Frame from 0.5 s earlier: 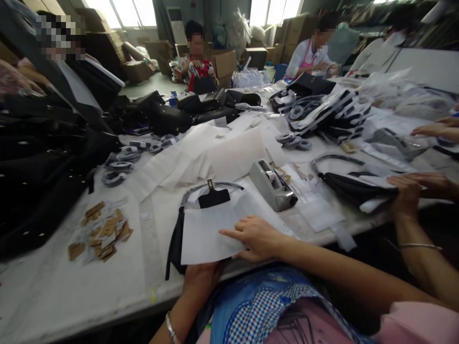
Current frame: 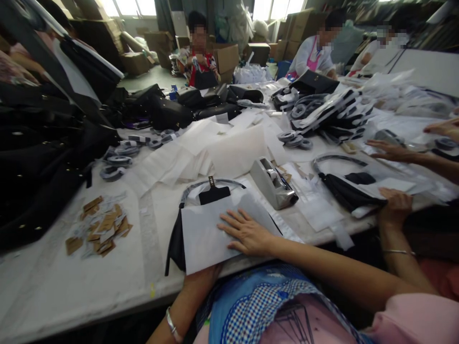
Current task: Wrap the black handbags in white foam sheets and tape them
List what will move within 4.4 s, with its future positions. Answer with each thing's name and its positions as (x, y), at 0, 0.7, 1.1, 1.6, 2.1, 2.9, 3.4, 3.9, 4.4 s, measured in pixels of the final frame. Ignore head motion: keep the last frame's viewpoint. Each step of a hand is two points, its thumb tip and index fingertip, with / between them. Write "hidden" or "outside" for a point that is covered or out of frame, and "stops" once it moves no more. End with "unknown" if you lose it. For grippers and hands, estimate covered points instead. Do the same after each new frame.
thin white foam sheet: (221, 232) (217, 228) (218, 229) (220, 225) (219, 225) (222, 226) (223, 221) stops
left hand: (217, 258)/(224, 245) (221, 259)/(218, 243) (232, 265)/(234, 256) (215, 242)/(219, 226) (215, 242)/(220, 227) (219, 247)/(221, 231) (213, 243)/(216, 223) stops
right hand: (227, 247)/(217, 227) (221, 248)/(211, 228) (221, 247)/(211, 228) (230, 233)/(219, 225) (232, 237)/(222, 233) (233, 236)/(225, 234) (238, 230)/(230, 227) (238, 233)/(229, 221) (239, 236)/(229, 222)

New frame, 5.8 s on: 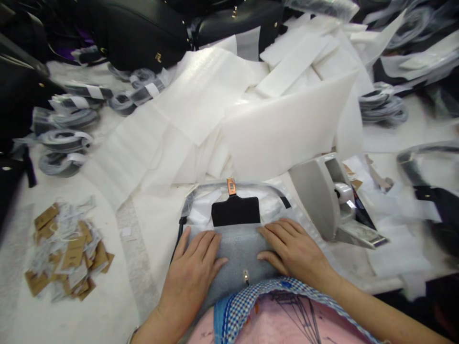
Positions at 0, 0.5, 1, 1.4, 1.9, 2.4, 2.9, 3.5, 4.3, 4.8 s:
black handbag: (238, 250) (238, 250) (238, 250) (239, 264) (239, 279) (241, 276) stops
thin white foam sheet: (240, 256) (238, 263) (235, 267) (248, 285) stops
left hand: (226, 257)/(221, 237) (227, 254)/(217, 240) (242, 307)/(246, 278) (237, 309)/(245, 277) (240, 315)/(244, 280) (240, 318)/(242, 289) (243, 315)/(246, 296) (241, 318)/(249, 300) (239, 316)/(255, 302) unknown
right hand: (258, 255)/(259, 232) (250, 248)/(256, 236) (250, 247)/(251, 230) (248, 242)/(246, 227) (244, 261)/(224, 250) (260, 284)/(234, 276) (258, 288)/(231, 278) (260, 284)/(232, 271) (246, 283)/(247, 278) (280, 218)/(277, 212)

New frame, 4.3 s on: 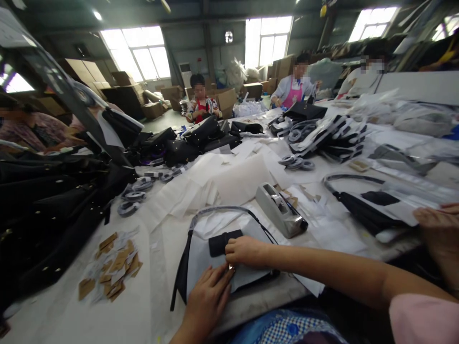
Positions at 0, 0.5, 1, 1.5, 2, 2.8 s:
rectangular white foam pad: hidden hidden (280, 161) (217, 259) (218, 266) (224, 266)
right hand: (230, 264)/(231, 263) (237, 207)/(237, 207) (285, 167)/(287, 165) (240, 254)/(225, 251) (244, 271)/(226, 267) (237, 255)/(232, 257)

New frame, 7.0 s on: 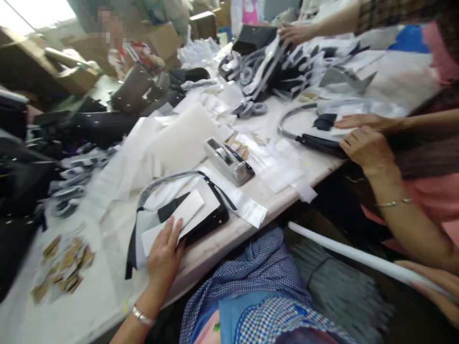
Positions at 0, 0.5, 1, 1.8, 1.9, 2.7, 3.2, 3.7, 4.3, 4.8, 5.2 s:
black handbag: (183, 215) (176, 222) (171, 226) (170, 225) (169, 226) (168, 232) (157, 236) (136, 221) (118, 224) (123, 223) (127, 225)
thin white foam sheet: (188, 218) (188, 218) (188, 218) (188, 218) (188, 218) (182, 231) (160, 233) (126, 216) (100, 221) (105, 209) (118, 204)
rectangular white foam pad: (174, 222) (175, 217) (174, 222) (173, 224) (175, 224) (167, 232) (141, 242) hidden hidden hidden hidden
long white foam stick: hidden (199, 240) (197, 236) hidden hidden (204, 237) (179, 235) (140, 231) (118, 231) (122, 231) (127, 230)
left hand: (180, 239)/(180, 220) (173, 240)/(179, 217) (182, 245)/(180, 222) (192, 234)/(195, 216) (191, 235)/(195, 218) (182, 244)/(186, 227) (172, 245)/(155, 233) (140, 244)/(106, 237) (125, 246)/(106, 246) (126, 245)/(102, 245) (130, 244)/(97, 242)

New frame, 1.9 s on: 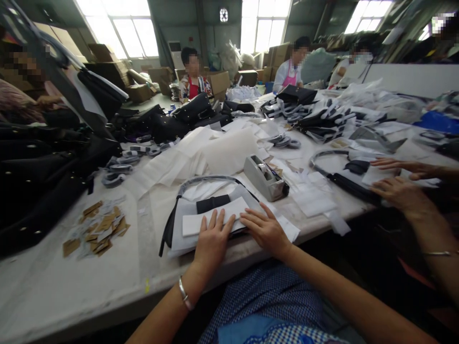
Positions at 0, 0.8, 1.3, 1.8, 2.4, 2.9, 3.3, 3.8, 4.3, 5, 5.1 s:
black handbag: (212, 216) (212, 220) (209, 218) (192, 201) (176, 199) (178, 200) (182, 202) (182, 201) (191, 200) (187, 200) (187, 199)
thin white foam sheet: (204, 229) (206, 231) (189, 225) (168, 200) (147, 197) (152, 188) (162, 188) (161, 187) (171, 191) (169, 189) (169, 188)
rectangular white foam pad: (214, 217) (209, 220) (192, 220) hidden hidden hidden hidden hidden hidden hidden hidden
long white foam stick: hidden (245, 234) (232, 221) (192, 211) (174, 205) (175, 207) (180, 207) (180, 207) (189, 207) (185, 206) (186, 205)
thin white wrapping strip: hidden hidden hidden hidden hidden hidden (225, 195) (247, 227) (245, 233) (238, 243) (225, 256)
left hand: (226, 232)/(234, 216) (218, 237)/(228, 221) (211, 234)/(208, 215) (189, 222)/(169, 205) (178, 219)/(160, 215) (177, 219)/(154, 214) (180, 220)/(155, 209) (179, 221)/(155, 210) (184, 222)/(163, 206) (184, 222)/(159, 207) (183, 223)/(159, 207)
right hand: (248, 229)/(237, 222) (255, 237)/(253, 223) (237, 231)/(243, 214) (243, 203)/(237, 198) (220, 187)/(221, 183) (265, 206)/(266, 204) (224, 209)/(231, 184) (237, 178)/(238, 165) (241, 228)/(238, 219) (224, 249)/(215, 248) (222, 260)/(213, 254)

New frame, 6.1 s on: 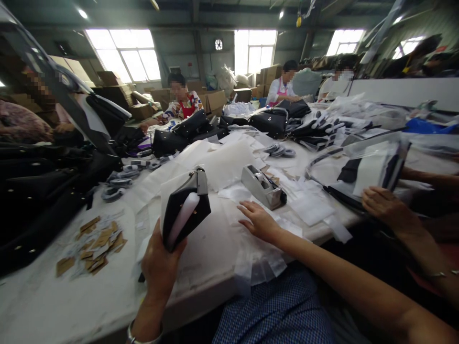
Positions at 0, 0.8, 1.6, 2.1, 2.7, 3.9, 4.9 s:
black handbag: (185, 212) (185, 208) (198, 218) (190, 243) (194, 248) (195, 247) (192, 244)
thin white foam sheet: (165, 196) (166, 195) (169, 232) (172, 261) (175, 264) stops
rectangular white foam pad: hidden hidden (177, 219) (185, 240) (194, 251) (196, 247) (195, 246)
long white foam stick: (184, 218) (182, 216) (208, 219) hidden hidden hidden hidden
thin white wrapping strip: (247, 253) (247, 246) (247, 241) hidden hidden (237, 227) (221, 240)
left hand: (181, 233)/(158, 219) (181, 233)/(158, 219) (191, 237)/(186, 215) (191, 261)/(204, 240) (205, 267)/(216, 248) (204, 265)/(216, 248) (205, 261)/(213, 242)
right hand: (240, 220)/(237, 207) (225, 218)/(222, 206) (210, 266)/(210, 237) (249, 248)/(241, 235) (227, 262)/(216, 246) (211, 218)/(209, 210) (235, 250)/(221, 254)

